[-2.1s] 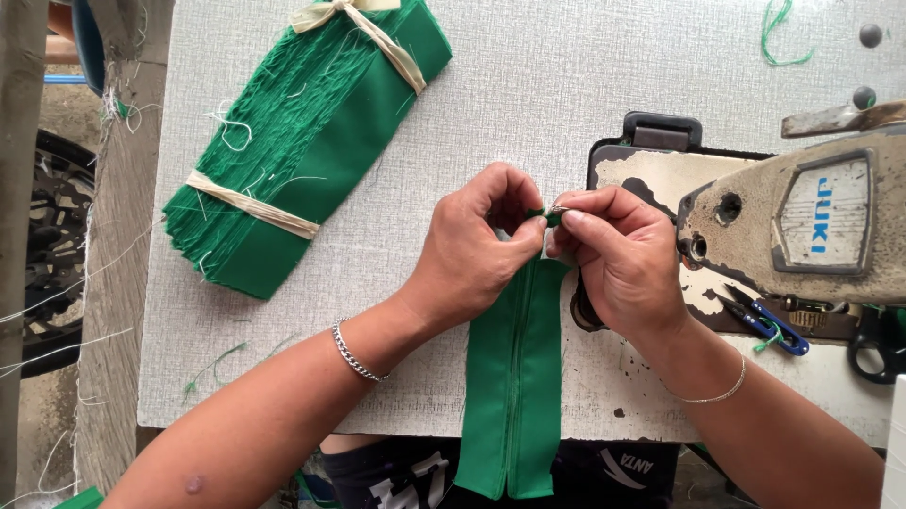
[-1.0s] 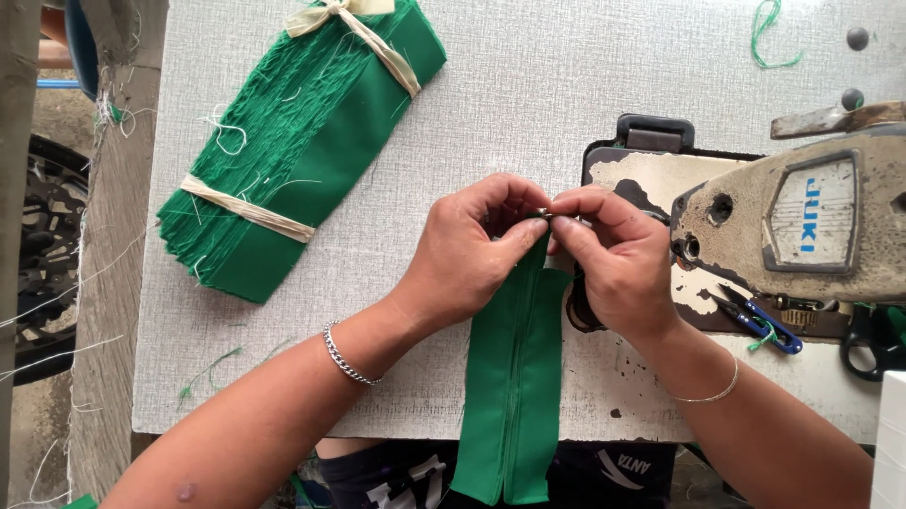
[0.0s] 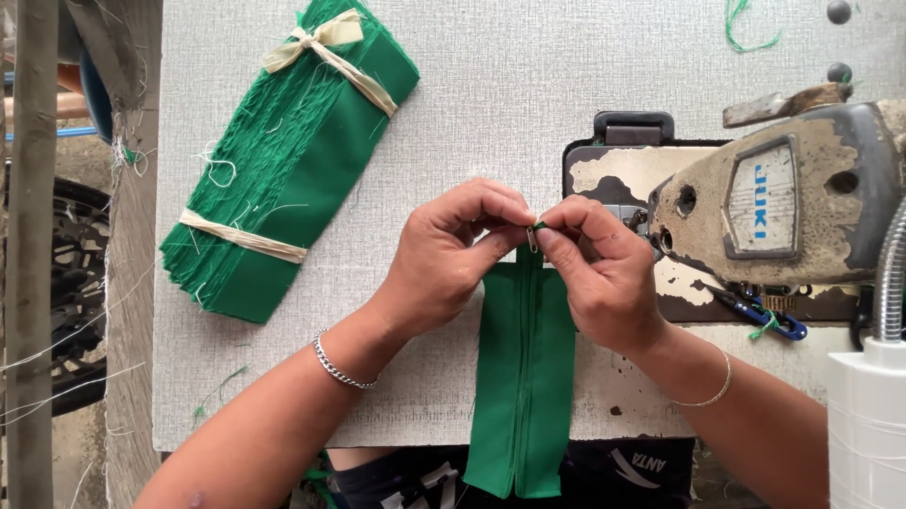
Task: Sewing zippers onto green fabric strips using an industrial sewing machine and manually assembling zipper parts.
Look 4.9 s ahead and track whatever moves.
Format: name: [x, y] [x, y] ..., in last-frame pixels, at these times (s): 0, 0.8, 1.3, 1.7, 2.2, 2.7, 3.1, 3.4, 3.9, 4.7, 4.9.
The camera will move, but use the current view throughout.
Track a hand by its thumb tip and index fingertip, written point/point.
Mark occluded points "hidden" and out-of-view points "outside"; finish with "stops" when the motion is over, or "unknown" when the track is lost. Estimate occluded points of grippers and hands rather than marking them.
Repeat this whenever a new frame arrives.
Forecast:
green fabric strip with zipper: [525, 363] [535, 371] [539, 371] [544, 370] [554, 372] [551, 375] [544, 357] [542, 347] [539, 369] [544, 375] [540, 376]
small metal zipper slider: [532, 238] [540, 250] [542, 249] [541, 255] [556, 273] [544, 236] hidden hidden hidden [532, 228] [531, 232]
left hand: [529, 230]/[533, 217] [535, 242]/[540, 236] [540, 250]/[538, 255] [539, 251]/[544, 254] [544, 260]/[555, 276] [537, 243]/[539, 239] [532, 248]/[533, 250] [533, 252]/[536, 248] [526, 246]/[532, 239] [523, 231]/[532, 228] [518, 236]/[528, 233]
right hand: [545, 230]/[541, 229] [547, 242]/[544, 250] [551, 248]/[546, 255] [556, 250]/[549, 260] [559, 258]/[553, 266] [549, 244]/[539, 241] [542, 247]/[530, 247] [542, 241]/[532, 250] [536, 241]/[526, 246] [550, 220]/[537, 228] [546, 224]/[534, 231]

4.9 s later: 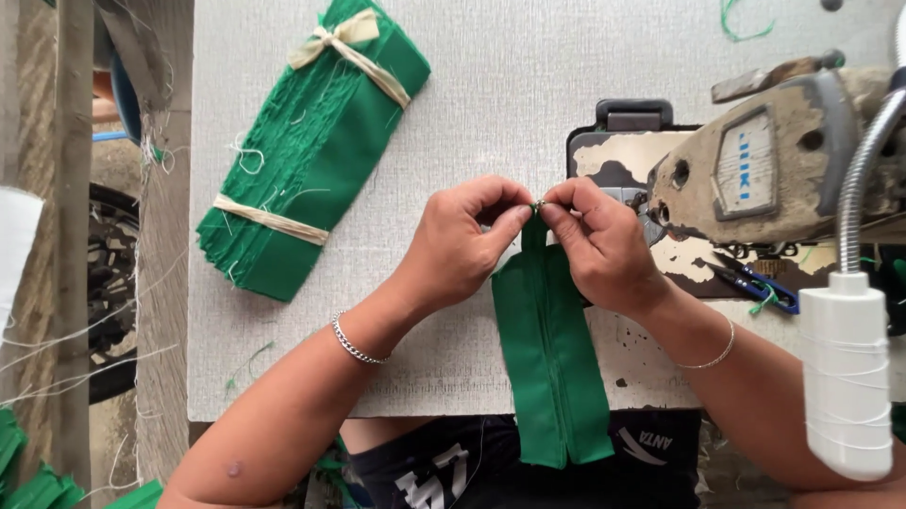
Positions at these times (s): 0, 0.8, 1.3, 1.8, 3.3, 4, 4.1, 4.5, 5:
green fabric strip with zipper: [548, 339] [536, 334] [529, 337] [528, 335] [525, 332] [524, 334] [524, 338] [595, 373] [648, 401]
small metal zipper slider: [538, 205] [535, 203] [527, 210] [527, 217] [532, 220] [534, 222] [535, 220] [630, 272] hidden
left hand: [526, 208]/[535, 205] [522, 204]/[529, 200] [517, 212]/[518, 200] [511, 219]/[502, 214] [524, 228]/[529, 204] [532, 224]/[536, 216] [532, 225]/[540, 213] [627, 290]/[628, 277] [683, 296]/[673, 280]
right hand: [552, 199]/[541, 206] [548, 201]/[538, 210] [541, 209]/[531, 215] [538, 218]/[538, 226] [537, 223]/[544, 232] [540, 232]/[532, 226] [544, 228]/[534, 226] [632, 275]/[619, 278] [684, 342]/[667, 304]

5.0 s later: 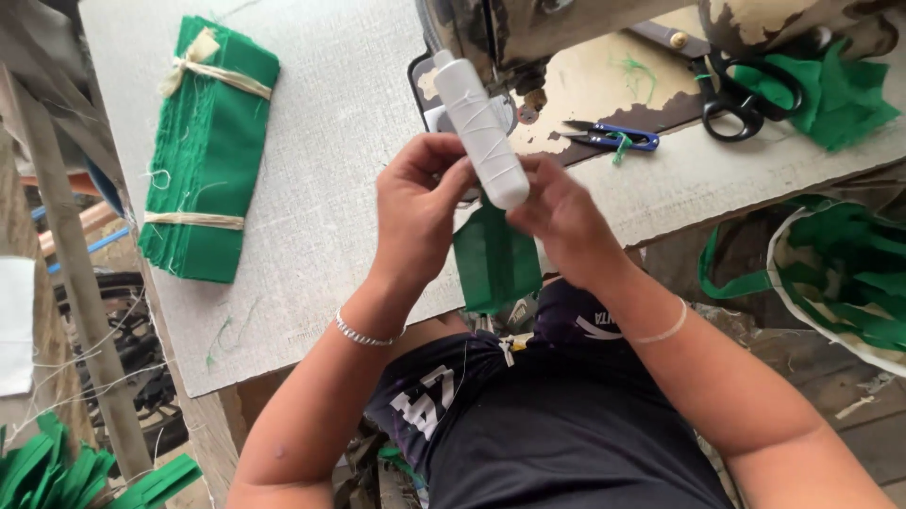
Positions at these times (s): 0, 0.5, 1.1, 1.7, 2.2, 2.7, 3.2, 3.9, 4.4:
green fabric strip with zipper: [497, 257] [546, 215] [592, 154] [591, 103] [597, 69] [603, 70] [622, 69] [521, 181] [520, 142]
small metal zipper slider: hidden hidden [516, 243] hidden hidden hidden hidden [507, 127] hidden
left hand: [478, 158]/[474, 149] [489, 248]/[462, 225] [503, 255]/[506, 238] [528, 181]/[511, 172] [512, 116]/[496, 121] [518, 116]/[500, 129] [503, 120]/[501, 142] [519, 293]/[517, 309] [465, 262]/[465, 276]
right hand: [506, 198]/[495, 176] [528, 196]/[559, 163] [530, 241]/[521, 249] [528, 178]/[529, 189] [525, 113]/[518, 122] [516, 119]/[513, 128] [516, 122]/[529, 141] [520, 287]/[531, 304] [531, 271]/[530, 287]

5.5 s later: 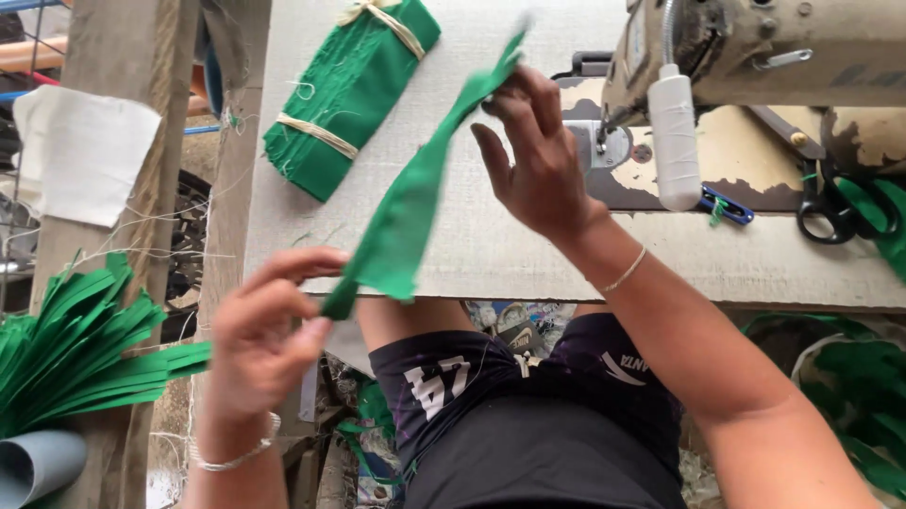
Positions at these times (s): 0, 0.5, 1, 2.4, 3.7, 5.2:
green fabric strip with zipper: [418, 184] [447, 179] [476, 215] [447, 214] [450, 216] [449, 240]
small metal zipper slider: hidden [452, 175] [472, 213] [436, 213] hidden [452, 231]
small green fabric piece: hidden hidden hidden outside outside [566, 233]
left hand: [335, 313]/[323, 328] [470, 245]/[457, 240] [488, 271]/[460, 219] [435, 264]/[426, 240] [449, 223]/[447, 220] [567, 238]/[570, 222]
right hand: [479, 126]/[486, 108] [497, 297]/[488, 262] [580, 285]/[584, 219] outside outside [579, 243]/[574, 230]

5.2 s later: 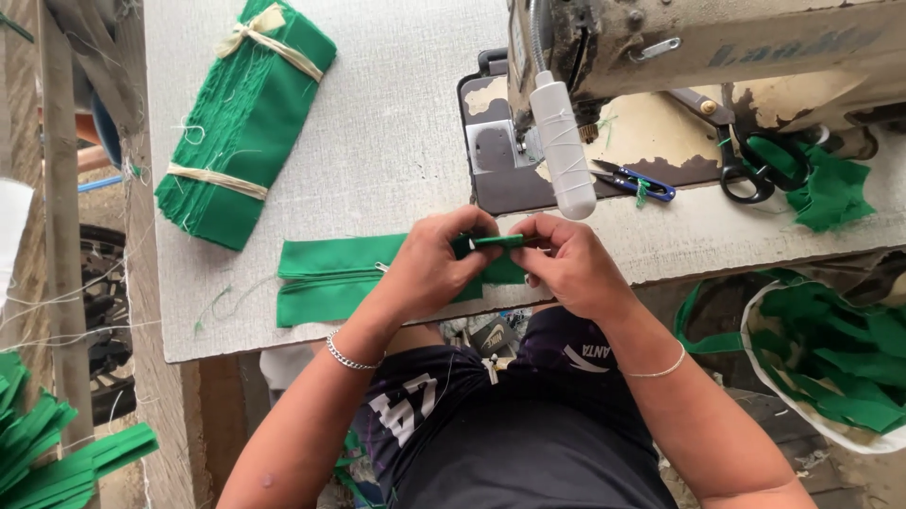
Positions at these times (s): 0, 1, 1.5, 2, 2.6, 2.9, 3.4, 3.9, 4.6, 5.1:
green fabric strip with zipper: [379, 277] [368, 284] [369, 287] [369, 289] [375, 287] [369, 268] [370, 276] [386, 296] stops
left hand: [498, 255]/[497, 238] [501, 256]/[500, 254] [499, 237]/[494, 224] [503, 245]/[503, 227] [503, 245]/[495, 230] [497, 270]/[496, 225] [499, 244]/[499, 235] [502, 246]/[501, 231] [490, 233]/[499, 231] [499, 252]/[500, 247]
right hand: [513, 256]/[506, 243] [515, 242]/[504, 232] [512, 242]/[506, 245] [516, 251]/[508, 244] [515, 244]/[505, 249] [515, 255]/[511, 261] [507, 253]/[504, 236] [509, 246]/[510, 240] [507, 247]/[505, 227] [504, 259]/[506, 248]

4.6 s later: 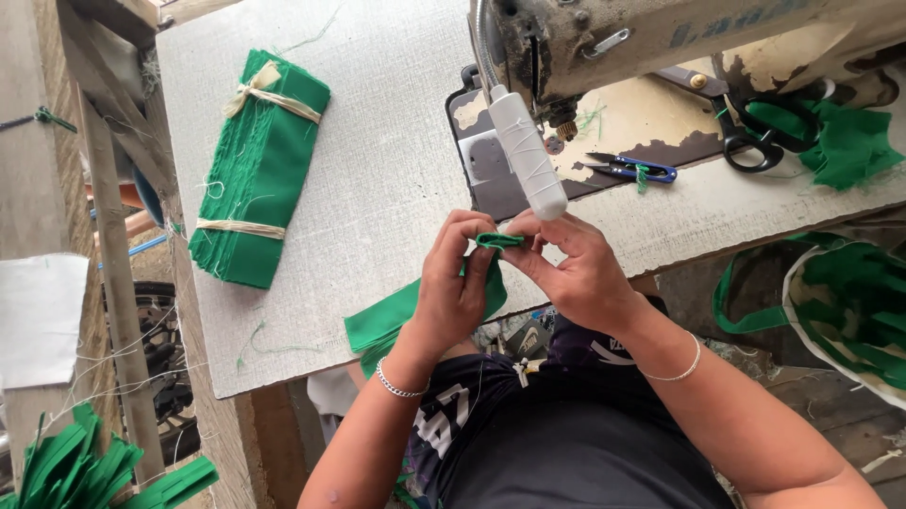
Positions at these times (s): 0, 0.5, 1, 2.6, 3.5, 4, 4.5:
green fabric strip with zipper: [403, 314] [398, 319] [410, 316] [529, 278] stops
small green fabric piece: [500, 240] [504, 260] [512, 243] [541, 227] [525, 204] stops
left hand: [486, 241]/[495, 238] [496, 259]/[497, 254] [504, 242]/[505, 232] [419, 45]/[403, 45] [517, 205]/[524, 196] stops
right hand: [506, 252]/[501, 233] [504, 265]/[503, 254] [520, 239]/[518, 239] [545, 220]/[544, 226] [537, 190]/[548, 189] [529, 207]/[536, 194] [531, 212]/[539, 199]

